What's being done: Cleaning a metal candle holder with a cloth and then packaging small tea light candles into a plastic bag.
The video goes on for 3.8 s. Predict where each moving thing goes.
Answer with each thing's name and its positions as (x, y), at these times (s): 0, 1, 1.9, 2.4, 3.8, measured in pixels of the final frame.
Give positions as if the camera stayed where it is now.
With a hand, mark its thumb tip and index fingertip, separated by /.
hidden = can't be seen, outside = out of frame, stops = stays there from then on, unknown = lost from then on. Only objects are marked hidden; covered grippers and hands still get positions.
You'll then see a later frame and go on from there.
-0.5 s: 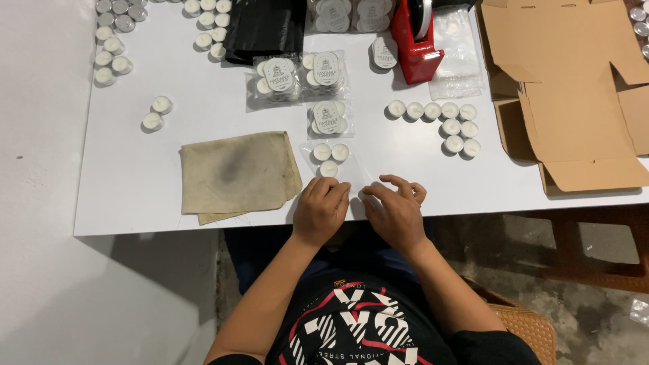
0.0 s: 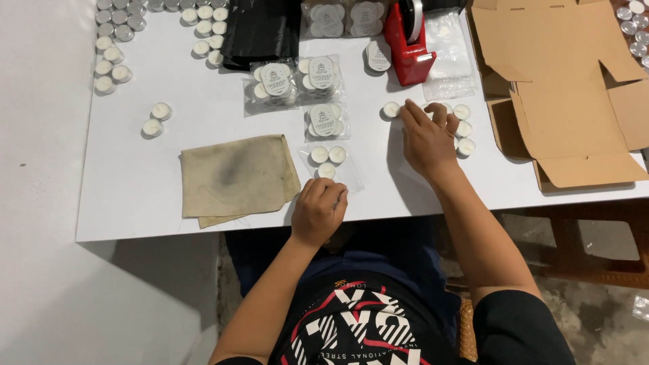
white tea light candle: (392, 135) (356, 187) (345, 178) (349, 179) (341, 172)
right hand: (409, 129)/(403, 112) (359, 196)/(360, 188) (347, 196)/(354, 170) (348, 193)/(351, 167) (364, 189)/(365, 183)

